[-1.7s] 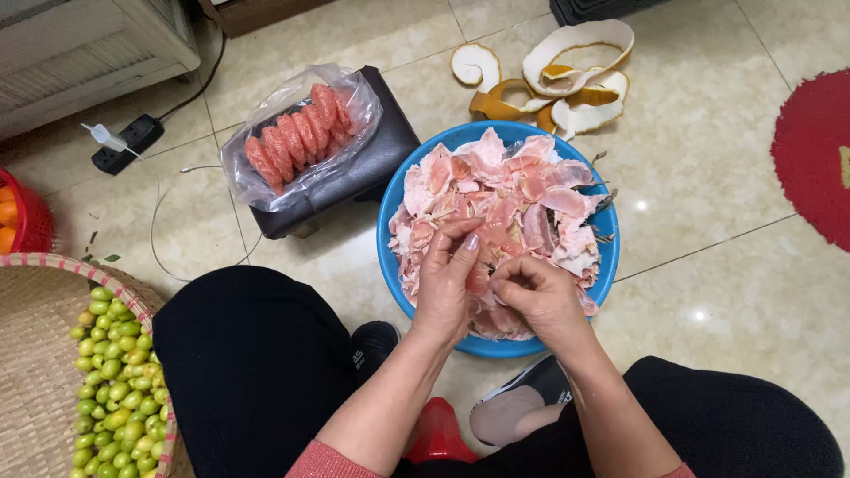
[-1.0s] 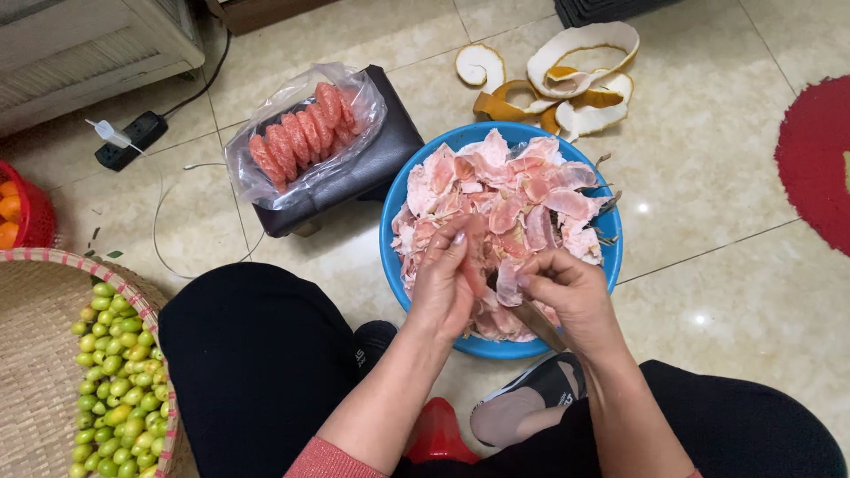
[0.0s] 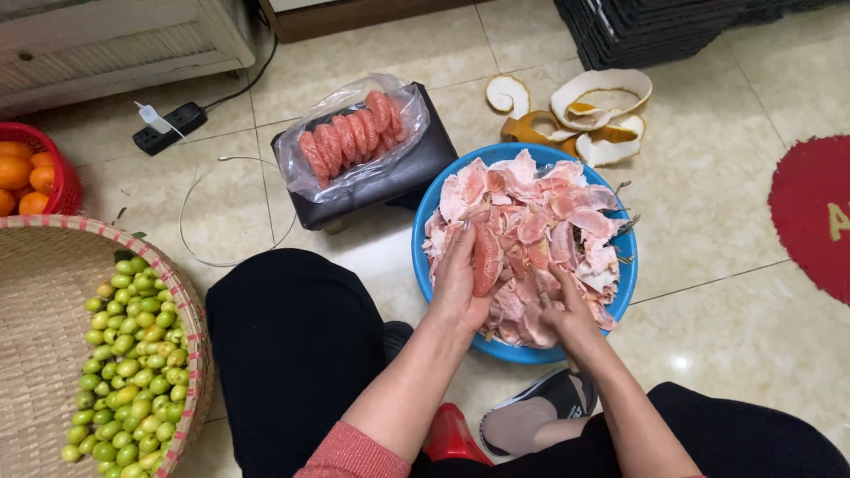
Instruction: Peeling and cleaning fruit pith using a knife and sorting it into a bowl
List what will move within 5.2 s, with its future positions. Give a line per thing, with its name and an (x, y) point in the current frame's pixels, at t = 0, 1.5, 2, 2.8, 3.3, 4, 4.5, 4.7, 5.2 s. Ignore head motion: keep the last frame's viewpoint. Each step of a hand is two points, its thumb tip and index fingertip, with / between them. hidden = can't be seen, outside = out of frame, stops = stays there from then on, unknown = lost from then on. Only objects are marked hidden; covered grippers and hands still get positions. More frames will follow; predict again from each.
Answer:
wooden-handled knife: (546, 289) (595, 256) (583, 265) (566, 267) (568, 263) (580, 253) (658, 276) (582, 260) (583, 258)
peeled pink pomelo segment: (486, 259) (536, 192) (554, 192) (518, 191) (521, 190) (546, 206) (552, 213) (543, 196) (536, 191)
left hand: (465, 223)/(478, 219) (509, 142)/(534, 153) (540, 154)/(553, 150) (506, 151)/(526, 159) (509, 154)/(523, 166) (545, 170)/(559, 183) (554, 172)/(574, 171) (535, 157)/(560, 156) (525, 156)/(544, 154)
right hand: (538, 314)/(544, 262) (591, 246)/(589, 205) (566, 262)/(576, 203) (548, 289)/(563, 230) (550, 283)/(565, 228) (561, 274)/(561, 227) (640, 248)/(625, 209) (572, 285)/(586, 223) (569, 280)/(581, 223)

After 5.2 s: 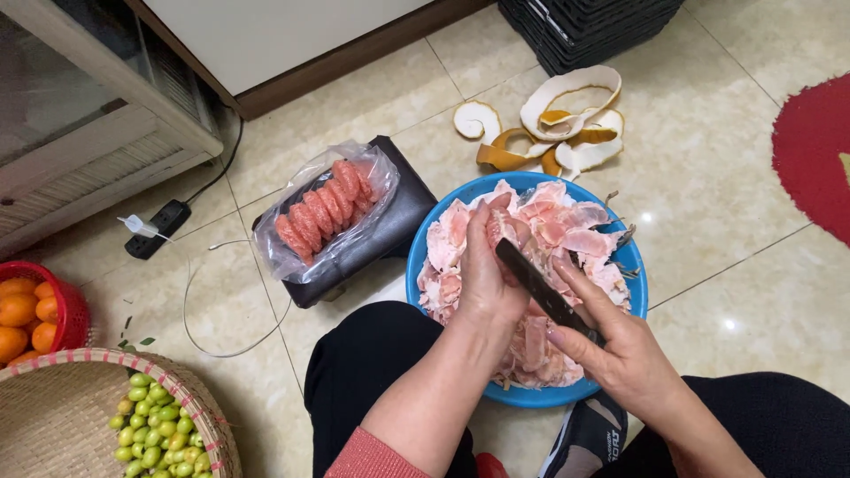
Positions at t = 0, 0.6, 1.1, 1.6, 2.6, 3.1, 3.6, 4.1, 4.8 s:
wooden-handled knife: (563, 313) (559, 306) (594, 306) (569, 316) (606, 298) (660, 324) (584, 319) (584, 317) (597, 303)
peeled pink pomelo segment: (502, 239) (524, 248) (537, 267) (521, 239) (553, 265) (554, 260) (535, 244) (535, 244) (562, 279)
left hand: (482, 206)/(503, 197) (507, 212)/(519, 204) (532, 216)/(537, 209) (488, 204)/(524, 192) (538, 219)/(551, 206) (534, 215)/(569, 203) (515, 210)/(526, 182) (515, 211)/(526, 185) (558, 240)/(570, 212)
right hand: (554, 336)/(557, 267) (543, 328)/(545, 267) (589, 300)/(579, 251) (559, 337)/(564, 264) (604, 288)/(598, 239) (634, 286)/(610, 243) (579, 324)/(574, 253) (581, 317)/(571, 251) (576, 317)/(578, 253)

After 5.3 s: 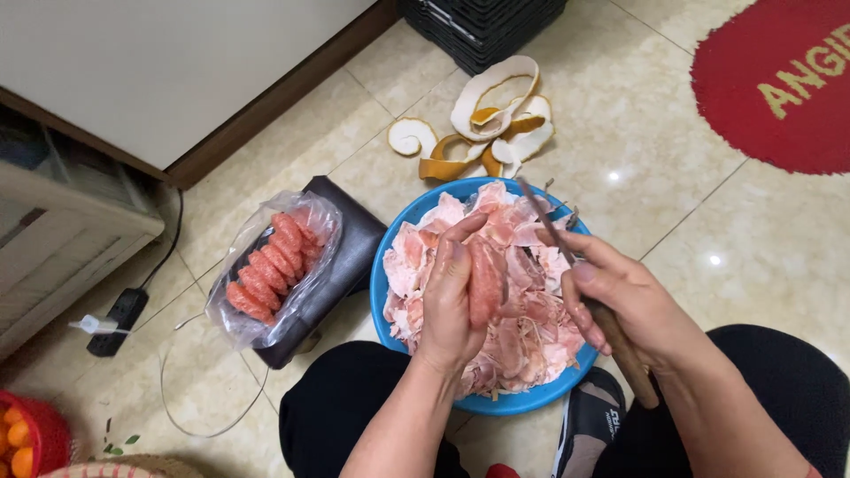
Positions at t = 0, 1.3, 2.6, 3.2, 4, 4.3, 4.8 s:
wooden-handled knife: (587, 292) (502, 313) (551, 300) (613, 286) (608, 285) (600, 281) (599, 278)
peeled pink pomelo segment: (485, 279) (268, 246) hidden hidden hidden hidden hidden
left hand: (451, 247)/(473, 220) (256, 237)/(242, 237) (436, 274)/(448, 263) (491, 304)/(480, 287) (480, 259)/(465, 256) (489, 272)/(477, 257) (463, 281)/(455, 267)
right hand: (583, 265)/(554, 229) (489, 311)/(481, 285) (536, 281)/(515, 257) (596, 264)/(568, 240) (587, 262)/(564, 228) (580, 263)/(559, 235) (580, 259)/(559, 234)

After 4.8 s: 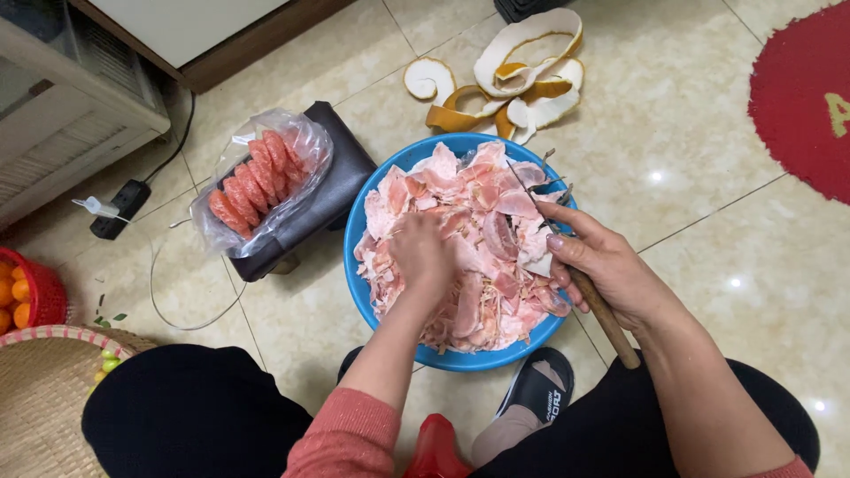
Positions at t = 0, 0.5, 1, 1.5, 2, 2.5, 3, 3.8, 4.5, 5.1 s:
wooden-handled knife: (570, 263) (571, 268) (488, 327) (500, 335) (450, 354) (448, 353) (453, 349) (507, 301) (518, 293) (476, 311)
pomelo segment with pale membrane: (499, 236) (493, 234) (415, 260) (387, 272) (395, 266) (393, 269) (400, 272) (440, 304) (433, 296) (422, 292)
left hand: (445, 242)/(440, 226) (485, 230)/(468, 228) (405, 228)/(414, 215) (371, 248)/(385, 226) (376, 234)/(388, 248) (373, 241)/(393, 237) (383, 238)/(393, 254) (444, 258)/(455, 260) (430, 252)/(449, 262) (411, 244)/(413, 258)
right hand: (554, 239)/(542, 210) (556, 236)/(546, 207) (480, 301)/(472, 253) (491, 295)/(487, 256) (444, 361)/(437, 293) (450, 358)/(445, 300) (450, 353)/(440, 285) (516, 261)/(497, 227) (489, 282)/(512, 257) (465, 288)/(465, 269)

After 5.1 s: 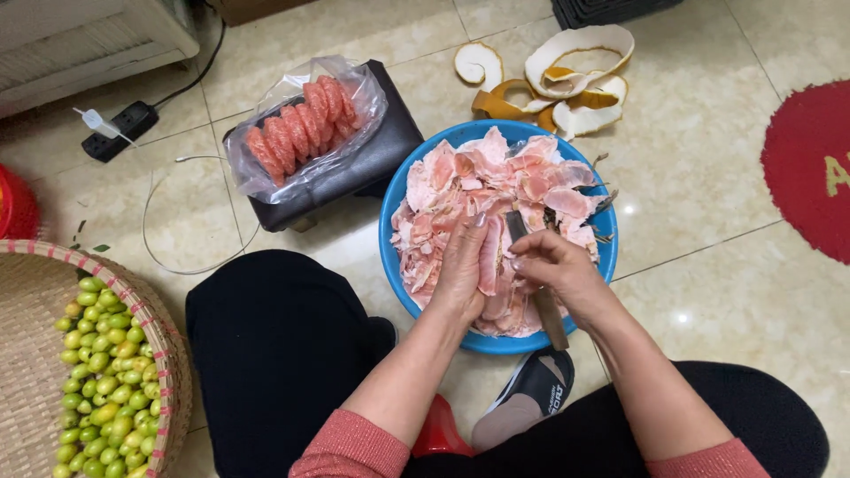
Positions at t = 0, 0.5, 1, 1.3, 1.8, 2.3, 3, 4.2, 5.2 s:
pomelo segment with pale membrane: (490, 256) (500, 260) (505, 264) (508, 257) (532, 275) (525, 275) (518, 273) (520, 277) (496, 259)
thin pomelo membrane piece: hidden hidden hidden hidden hidden hidden (527, 321) (547, 238) hidden
left hand: (482, 209)/(477, 225) (492, 219)/(490, 227) (500, 219)/(497, 231) (504, 217)/(505, 223) (537, 260)/(537, 250) (521, 253)/(528, 242) (503, 243)/(502, 228) (511, 237)/(522, 243) (488, 225)/(506, 223)
right hand: (516, 264)/(516, 246) (518, 258)/(515, 256) (525, 262)/(522, 258) (531, 243)/(526, 241) (545, 271)/(541, 278) (544, 290)/(544, 297) (531, 298)/(528, 300) (563, 246)/(568, 240) (536, 246)/(545, 240)

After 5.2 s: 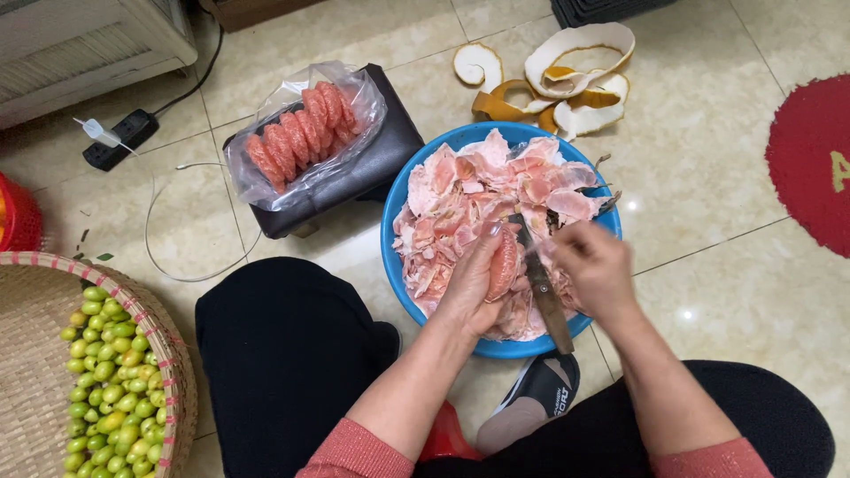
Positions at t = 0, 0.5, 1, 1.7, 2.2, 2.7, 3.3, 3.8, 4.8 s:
pomelo segment with pale membrane: (502, 263) (505, 255) (543, 259) (540, 252) (537, 261) (526, 255) (523, 272) (511, 263) (507, 261)
left hand: (494, 229)/(512, 227) (486, 228)/(478, 226) (543, 268)/(531, 231) (533, 273)/(529, 228) (541, 272)/(541, 242) (544, 281)/(532, 236) (511, 243)/(522, 235) (516, 245)/(522, 230) (494, 228)/(488, 227)
right hand: (542, 250)/(551, 244) (540, 288)/(539, 235) (567, 243)/(570, 234) (579, 249)/(575, 242) (560, 257)/(559, 250) (540, 263)/(540, 255) (546, 262)/(546, 259) (524, 266)/(531, 269) (506, 275)/(511, 272)

